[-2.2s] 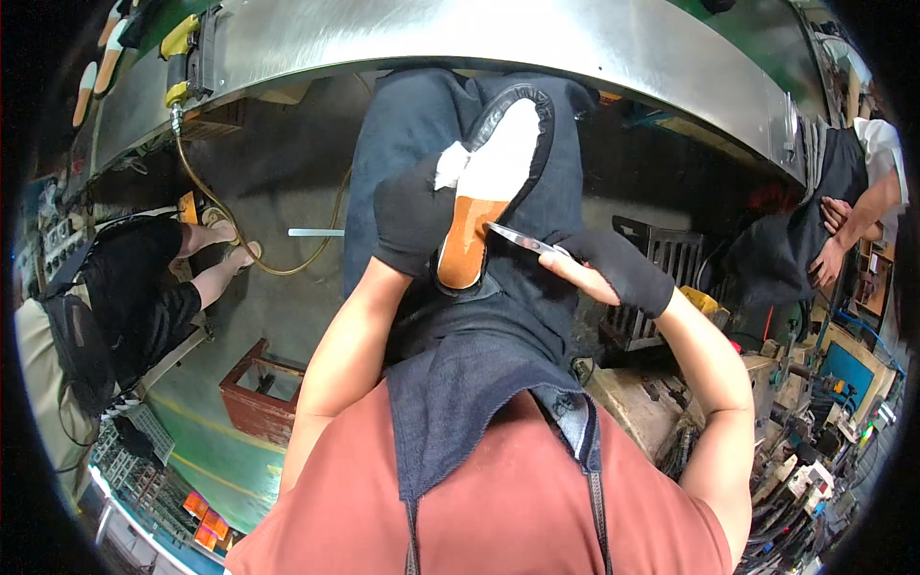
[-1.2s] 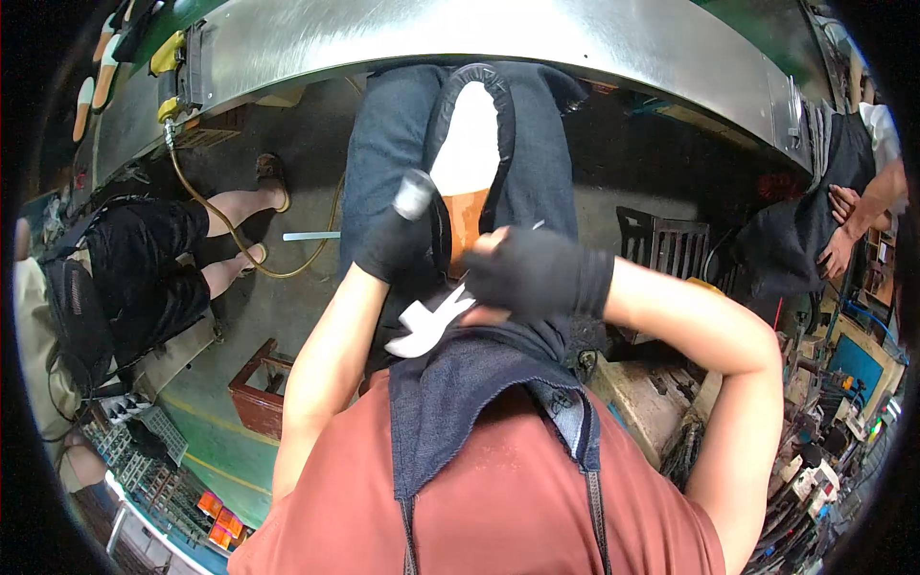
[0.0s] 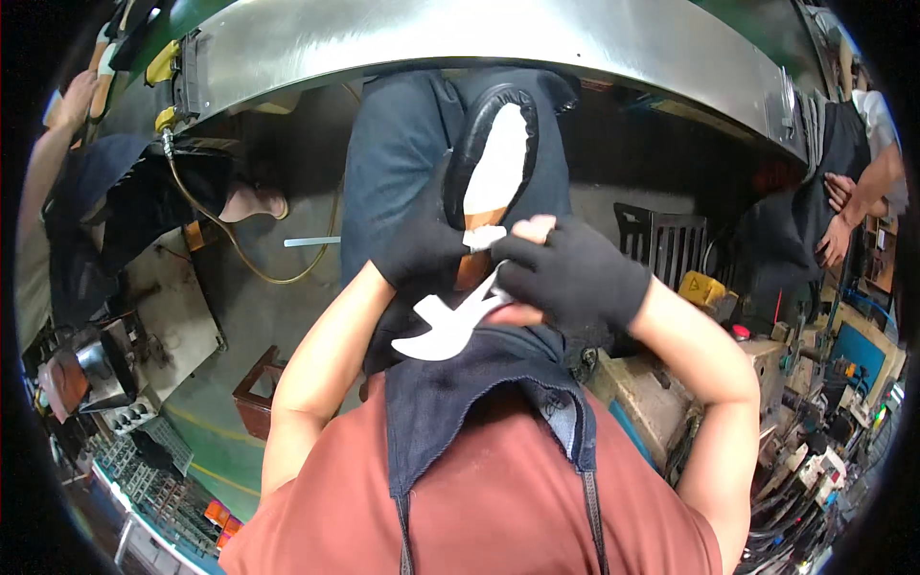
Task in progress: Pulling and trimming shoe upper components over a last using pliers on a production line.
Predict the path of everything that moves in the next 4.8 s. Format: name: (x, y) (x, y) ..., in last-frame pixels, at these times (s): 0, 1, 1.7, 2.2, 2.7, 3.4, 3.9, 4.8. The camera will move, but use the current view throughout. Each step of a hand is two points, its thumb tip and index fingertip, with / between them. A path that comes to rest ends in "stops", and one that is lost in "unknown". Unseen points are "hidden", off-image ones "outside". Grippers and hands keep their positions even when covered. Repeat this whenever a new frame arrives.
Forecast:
metal lasting pliers: (463, 316) (520, 162) (514, 164) (562, 232) (506, 199) (469, 238) (483, 261) (510, 305)
black shoe on a last: (490, 180) outside outside outside outside hidden hidden hidden
black shoe on a last: hidden outside outside (438, 199) (467, 188) (453, 202) (465, 301) (468, 231)
left hand: (495, 244)/(476, 167) outside outside (453, 162)/(448, 109) (458, 66)/(500, 100) (448, 141)/(493, 140) (488, 395)/(451, 240) (489, 253)/(497, 200)
right hand: (503, 305)/(519, 275) (522, 165)/(523, 207) (514, 170)/(514, 182) (567, 258)/(548, 277) (530, 203)/(493, 243) (458, 277)/(465, 278) (521, 389)/(529, 357) (507, 328)/(502, 313)

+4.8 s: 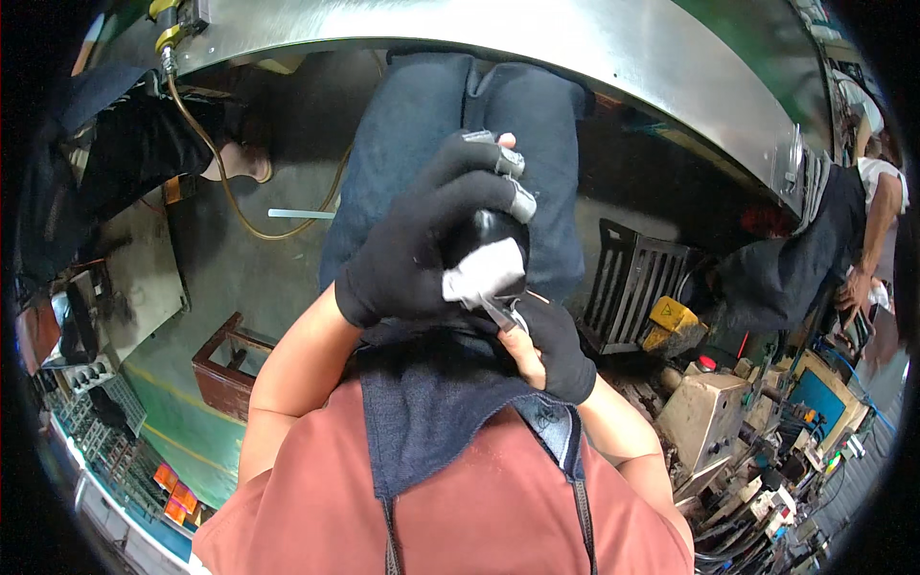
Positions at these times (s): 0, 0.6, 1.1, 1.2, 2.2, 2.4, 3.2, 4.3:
metal lasting pliers: (502, 315) (498, 376) (519, 171) (519, 167) (535, 175) (486, 207) (482, 251) (503, 227)
black shoe on a last: (489, 241) (473, 291) (463, 197) (459, 194) (473, 180) (474, 183) (475, 179) (513, 179)
left hand: (502, 266)/(524, 214) (437, 242)/(472, 190) (461, 155)/(444, 112) (462, 160)/(440, 119) (472, 177)/(453, 129) (468, 232)/(433, 167) (465, 263)/(451, 213) (486, 244)/(454, 183)
right hand: (497, 338)/(491, 321) (480, 364)/(474, 327) (538, 159)/(507, 206) (536, 165)/(509, 205) (560, 197)/(588, 185) (505, 239)/(521, 235) (485, 278)/(521, 277) (525, 249)/(557, 250)

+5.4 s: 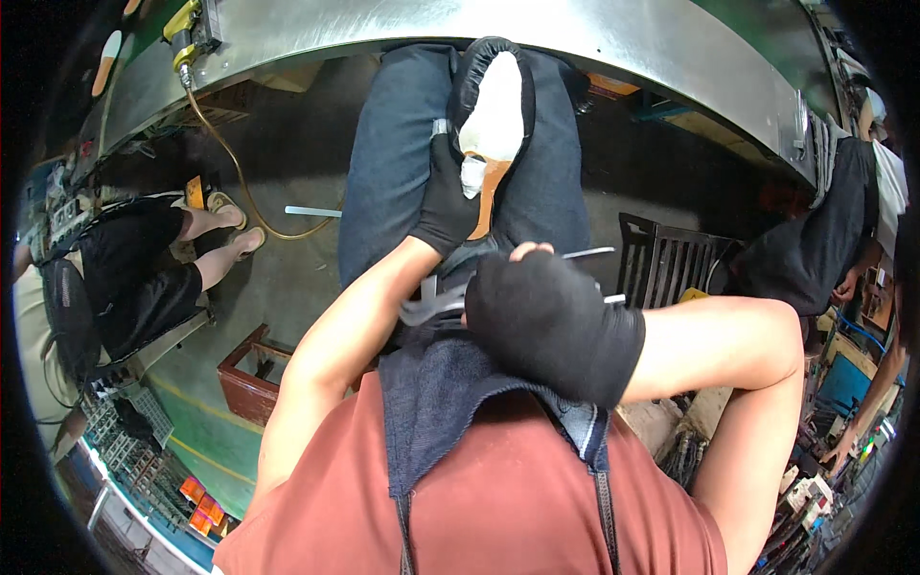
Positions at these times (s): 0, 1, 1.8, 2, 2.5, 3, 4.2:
metal lasting pliers: (448, 299) (526, 175) (541, 188) (528, 192) (568, 196) (452, 303) (485, 201)
black shoe on a last: (490, 141) (504, 159) stops
left hand: (477, 160)/(441, 121) (466, 131)/(491, 129) (480, 188)/(476, 183) (475, 183)/(473, 175) (491, 160)/(462, 122) (513, 217)/(465, 128) (515, 176)/(473, 116)
right hand: (483, 314)/(510, 296) (537, 195)/(558, 188) (548, 206)/(557, 220) (539, 225)/(563, 225) (584, 219)/(598, 221) (486, 319)/(501, 267) (534, 224)/(556, 201)

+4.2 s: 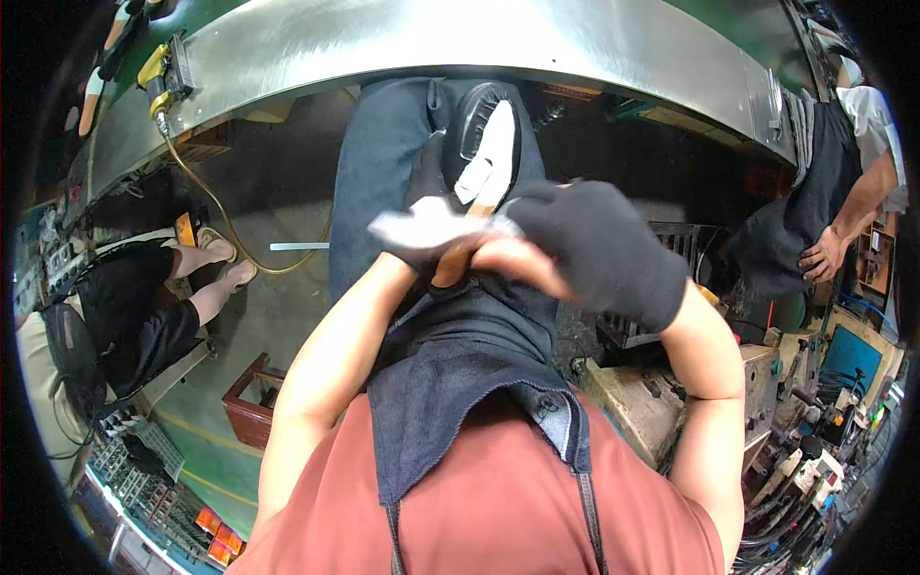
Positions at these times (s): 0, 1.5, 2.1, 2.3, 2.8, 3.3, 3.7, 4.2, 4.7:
metal lasting pliers: (453, 230) (550, 211) (556, 201) (538, 237) (542, 231) (496, 197) (483, 163) (482, 166) (509, 163)
black shoe on a last: (479, 180) (483, 184) (471, 185) (437, 154) outside stops
black shoe on a last: hidden hidden hidden outside outside outside outside outside (331, 71)
left hand: (487, 196)/(441, 141) (466, 162)/(450, 150) (482, 227)/(448, 151) (464, 129)/(430, 71) (466, 189)/(469, 160) (405, 121)/(400, 96) outside outside (274, 115)/(254, 70)
right hand: (500, 249)/(522, 222) (554, 232)/(568, 250) (563, 219)/(546, 258) (538, 241)/(518, 278) (545, 238)/(524, 258) (492, 208)/(490, 233) (483, 167)/(481, 187) (481, 175)/(484, 206) (504, 174)/(507, 173)

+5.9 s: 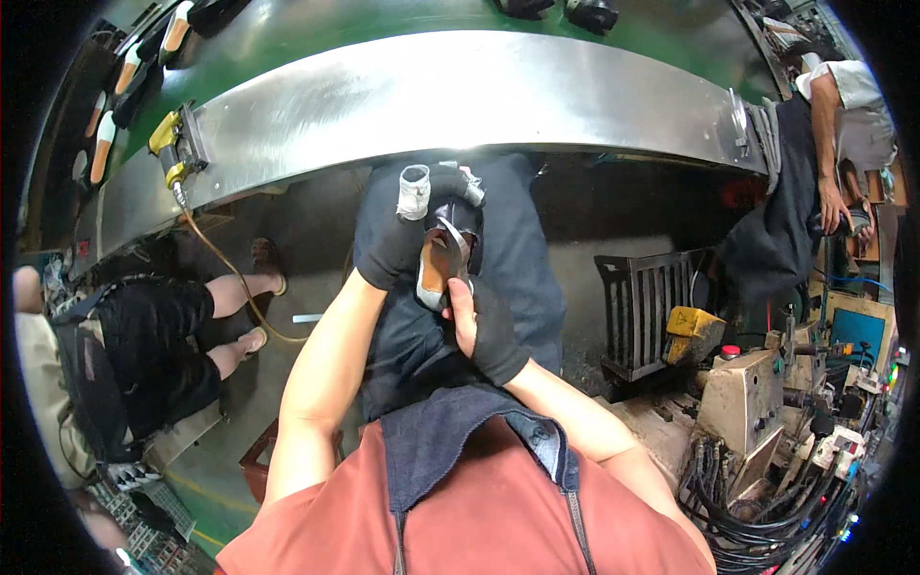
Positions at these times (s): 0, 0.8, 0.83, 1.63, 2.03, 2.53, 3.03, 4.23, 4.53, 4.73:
metal lasting pliers: (461, 262) (510, 400) (509, 398) (479, 307) (499, 349) (519, 392) (528, 376) (484, 252) (512, 275) (500, 243)
black shoe on a last: (448, 252) (448, 325) (450, 325) (456, 260) (456, 305) (455, 306) (469, 329) (465, 245) (469, 240) (460, 251)
left hand: (422, 175)/(470, 196) (490, 404)/(467, 316) (490, 400)/(482, 328) (464, 233)/(472, 232) (494, 353)/(458, 250) (485, 393)/(422, 261) (433, 283)/(451, 258) (467, 282)/(436, 237) (464, 248)/(431, 210) (455, 255)/(438, 218)
right hand: (451, 279)/(449, 302) (499, 422)/(506, 394) (497, 419)/(502, 392) (472, 327)/(474, 329) (491, 395)/(492, 373) (505, 417)/(512, 387) (517, 384)/(527, 349) (494, 266)/(519, 259) (512, 274)/(540, 284) (515, 267)/(545, 255)

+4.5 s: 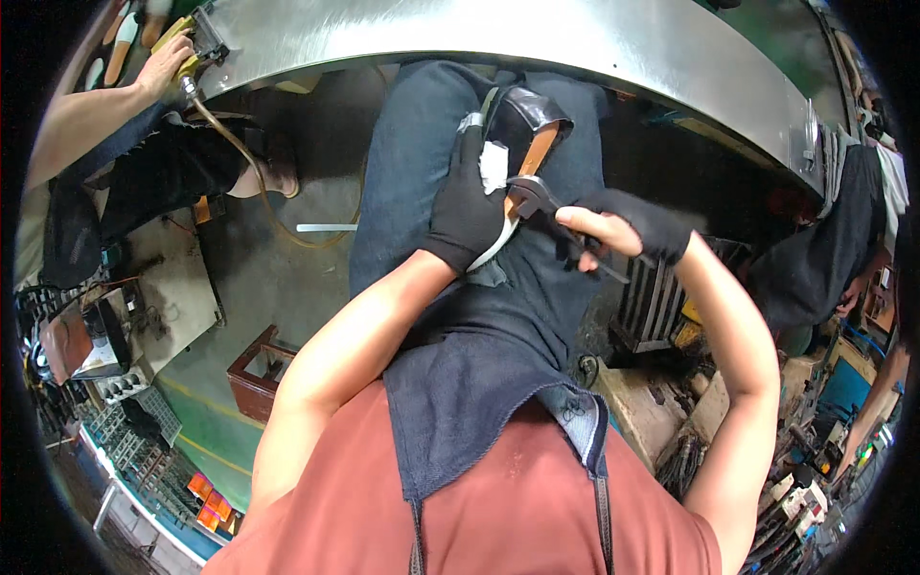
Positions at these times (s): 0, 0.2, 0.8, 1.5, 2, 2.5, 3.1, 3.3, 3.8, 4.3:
metal lasting pliers: (553, 216) (552, 176) (536, 249) (591, 266) (545, 237) (532, 213) (512, 227) (546, 206) (556, 212) (558, 212)
black shoe on a last: (513, 165) (500, 176) (505, 169) (431, 196) (535, 173) (519, 158) (513, 158) (520, 165) (528, 169) (536, 170)
left hand: (504, 173)/(472, 124) (491, 179)/(479, 134) (487, 221)/(475, 202) (463, 168)/(409, 54) (514, 240)/(476, 176) (502, 197)/(461, 147) (478, 146)/(490, 142) (478, 129)/(500, 143) (488, 143)/(505, 147) (506, 165)/(516, 148)
right hand: (556, 215)/(582, 233) (565, 209)/(599, 204) (546, 270)/(565, 277) (582, 302)/(593, 316) (557, 258)/(575, 257) (558, 230)/(578, 226) (534, 260)/(546, 253) (568, 226)/(571, 243) (565, 240)/(566, 253) (580, 249)/(591, 248)

